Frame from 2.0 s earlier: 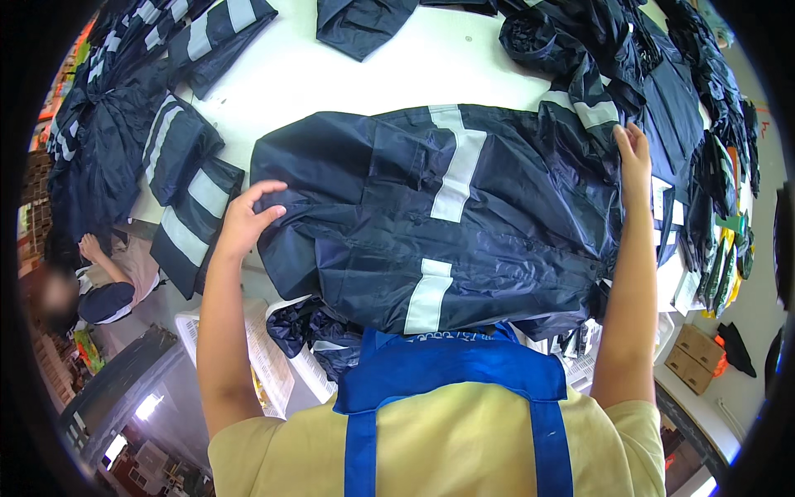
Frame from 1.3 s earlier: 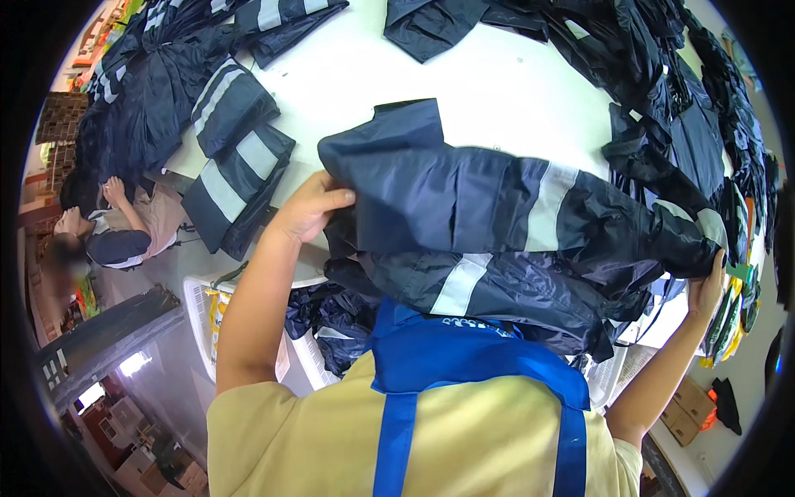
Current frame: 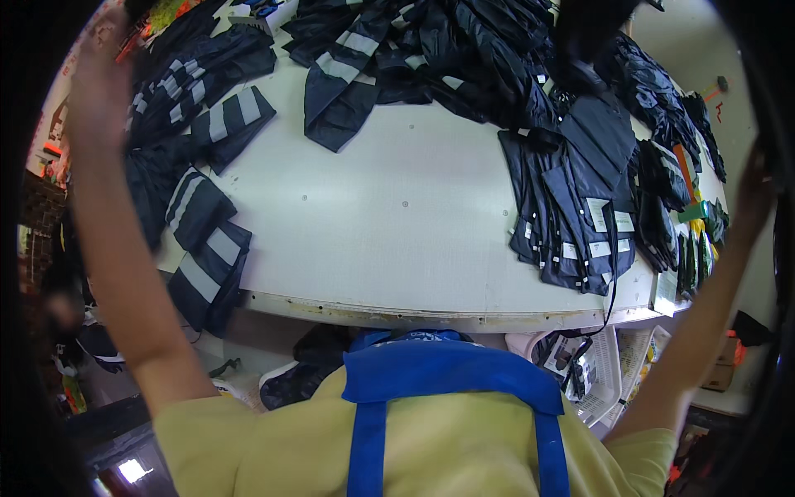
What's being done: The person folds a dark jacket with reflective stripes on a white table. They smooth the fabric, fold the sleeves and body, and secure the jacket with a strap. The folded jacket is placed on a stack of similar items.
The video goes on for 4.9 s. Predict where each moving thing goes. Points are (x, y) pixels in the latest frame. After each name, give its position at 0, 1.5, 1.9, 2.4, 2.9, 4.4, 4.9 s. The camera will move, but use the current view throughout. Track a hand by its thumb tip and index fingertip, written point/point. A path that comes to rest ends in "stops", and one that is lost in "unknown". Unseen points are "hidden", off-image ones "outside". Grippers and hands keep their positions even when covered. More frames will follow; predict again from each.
dark jacket with reflective stripes: (590, 31) (408, 220) (415, 218) (417, 192) (398, 209) (410, 218) (416, 218)
right hand: (721, 177)/(727, 161) (547, 249)/(545, 245) (547, 215)/(550, 208) (561, 136)/(564, 137) (473, 201)/(470, 196) (513, 208)/(522, 183) (495, 292)/(479, 274)

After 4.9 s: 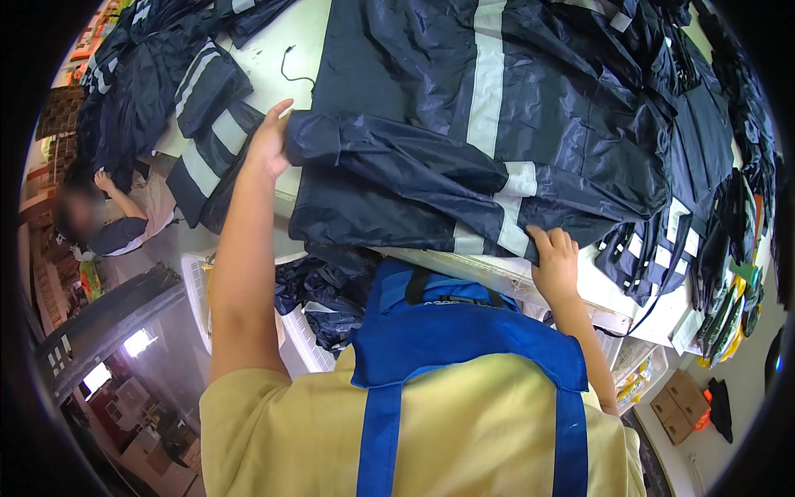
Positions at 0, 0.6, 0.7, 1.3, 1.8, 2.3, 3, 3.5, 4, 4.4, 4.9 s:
dark jacket with reflective stripes: (478, 137) (482, 141) (484, 146) (483, 159) (477, 165) (479, 158) (469, 138) (474, 143) (480, 165) (486, 149) (525, 73)
left hand: (289, 109)/(297, 107) (323, 158)/(332, 153) (325, 161)/(333, 154) (320, 184)/(320, 167) (295, 198)/(269, 170) (323, 239)/(343, 223) (314, 179)/(316, 174) (310, 163)/(304, 158) (404, 130)/(409, 92) (539, 138)/(554, 109) (577, 145)/(590, 111)
right hand: (541, 258)/(532, 231) (516, 263)/(516, 239) (526, 275)/(519, 255) (540, 217)/(573, 197) (532, 224)/(557, 195) (557, 279)/(548, 262) (578, 168)/(587, 164) (623, 239)/(628, 248) (586, 194)/(599, 167) (651, 22)/(662, 38) (695, 40)/(691, 22)

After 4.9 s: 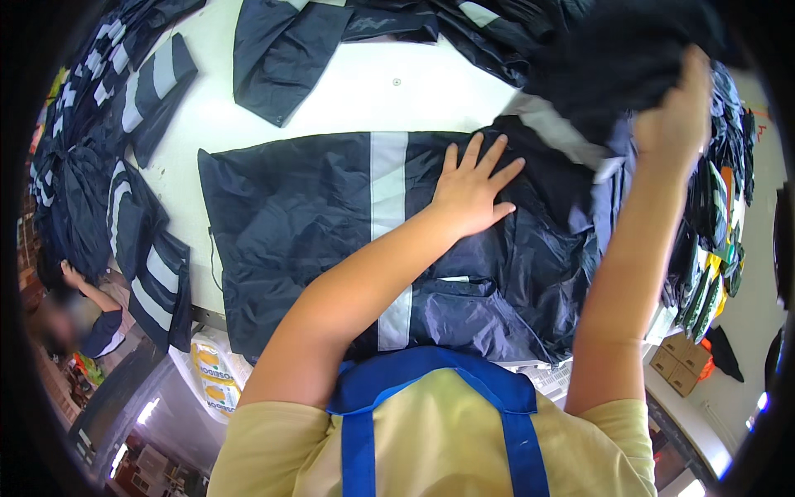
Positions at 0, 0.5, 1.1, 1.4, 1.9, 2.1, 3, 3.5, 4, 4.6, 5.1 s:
dark jacket with reflective stripes: (404, 236) (409, 244) (382, 239) (378, 241) (375, 236) (379, 239) (405, 312) (421, 300) (414, 296) (405, 273) (453, 272)
left hand: (510, 209)/(522, 166) (414, 271)/(410, 240) (255, 214)/(247, 199) (245, 190)/(238, 170) (238, 147)/(236, 137) (244, 139)/(246, 125) (296, 327)/(281, 299) (314, 302)/(301, 278) (270, 295)/(246, 276) (266, 298)/(251, 255) (427, 314)/(425, 281)
right hand: (672, 71)/(666, 40) (542, 256)/(543, 224) (459, 161)/(476, 124) (468, 160)/(487, 125) (484, 153)/(486, 124) (499, 148)/(492, 125) (497, 353)/(491, 336) (597, 270)/(594, 267) (413, 357)/(406, 323) (321, 289)/(331, 247) (401, 275)/(399, 240)

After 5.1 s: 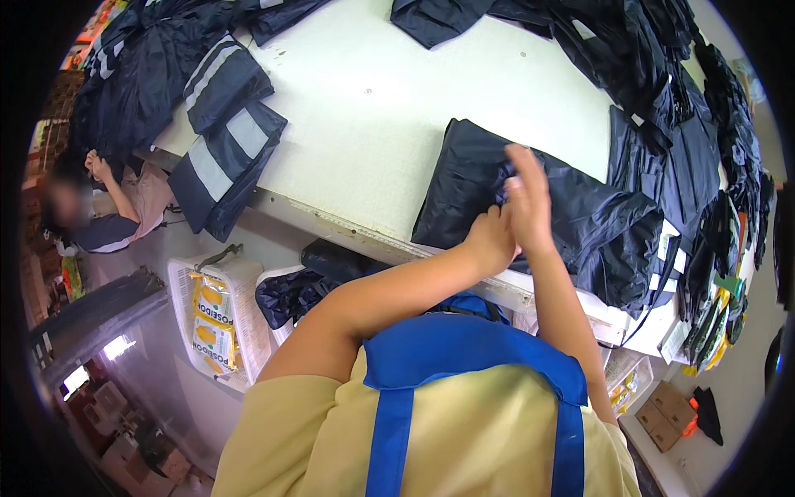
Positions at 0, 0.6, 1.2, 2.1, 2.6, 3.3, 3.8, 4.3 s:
dark jacket with reflective stripes: (540, 211) (536, 215) (536, 215) (536, 215) (536, 215) (569, 232) (640, 210) (580, 216)
folded dark trousers with reflective stripes: (227, 168) (239, 164) (248, 166) (479, 175) (507, 197) (507, 209) (531, 216) hidden
left hand: (511, 246)/(515, 215) (209, 190)/(213, 201) (243, 204)/(222, 208) (558, 247)/(562, 211) (481, 228)/(477, 183) (492, 245)/(527, 212) (557, 256)/(585, 216) (543, 231)/(561, 201)
right hand: (519, 183)/(523, 154) (490, 188)/(497, 156) (484, 182)/(493, 152) (578, 198)/(554, 190) (562, 204)/(586, 176) (647, 255)/(662, 260) (718, 215)/(722, 195) (554, 286)/(580, 240)

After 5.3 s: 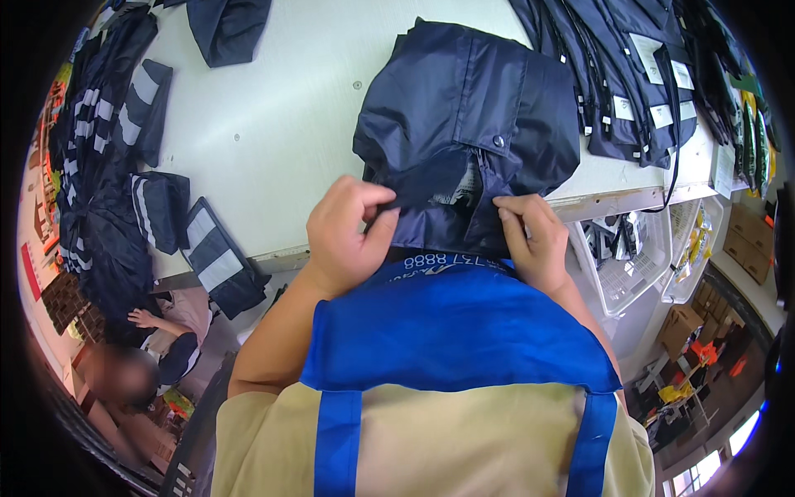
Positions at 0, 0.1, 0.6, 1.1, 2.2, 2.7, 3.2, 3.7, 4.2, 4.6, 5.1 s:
dark jacket with reflective stripes: (466, 130) (473, 130) (514, 113) (504, 104) (492, 103) (499, 105) (473, 114) (469, 108) (460, 109) (453, 113) (446, 126)
dark storage bag with strap and white label: (648, 52) (648, 52) (648, 53) (663, 40) (633, 48) stops
thread snips: hidden hidden hidden hidden hidden (562, 109) (513, 156) (485, 168) (487, 165) (479, 160) (540, 132)
left hand: (383, 214)/(389, 198) (396, 205)/(402, 180) (420, 180)/(428, 166) (441, 178)/(443, 163) (435, 180)/(436, 167) (441, 173)/(440, 162) (443, 184)/(444, 176) (447, 179)/(445, 169) (437, 153)/(428, 155) (440, 152)/(428, 154) (432, 142)/(426, 144)
right hand: (506, 210)/(501, 201) (499, 215)/(495, 209) (664, 78)/(675, 74) (630, 90)/(625, 82) (716, 78)/(708, 65) (582, 115)/(576, 96) (534, 168)/(528, 136) (500, 174)/(499, 157) (492, 179)/(493, 142) (488, 171)/(487, 139) (540, 153)/(545, 120)

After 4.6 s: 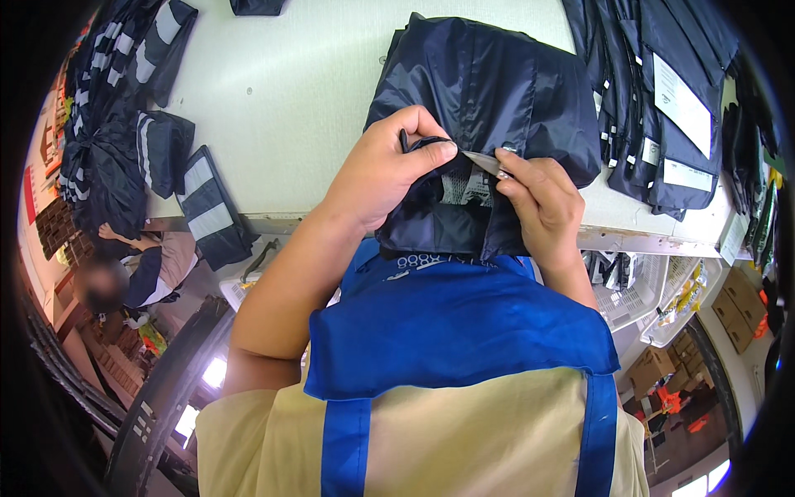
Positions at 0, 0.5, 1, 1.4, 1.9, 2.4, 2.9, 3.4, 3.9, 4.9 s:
dark jacket with reflective stripes: (479, 122) (479, 129) (479, 125) (479, 126) (481, 141) (481, 147) (480, 144) (474, 140) (469, 133) (485, 103)
thread snips: (496, 168) (569, 154) (498, 163) (580, 186) (593, 155) (589, 151) (667, 124) (626, 123) stops
left hand: (455, 151)/(443, 150) (450, 138)/(443, 138) (454, 143)/(449, 143) (451, 140)/(445, 142) (445, 132)/(439, 128) (419, 190)/(407, 153) (396, 212)/(389, 199) (399, 242)/(412, 235) (367, 112)/(373, 116) (457, 164)/(456, 137)
right hand: (502, 182)/(509, 148) (561, 178)/(576, 145) (506, 180)/(506, 152) (520, 210)/(555, 170) (568, 191)/(574, 177) (578, 182)/(571, 172) (663, 130)/(664, 127) (522, 224)/(560, 187) (519, 188)/(531, 145) (527, 127)/(556, 68)

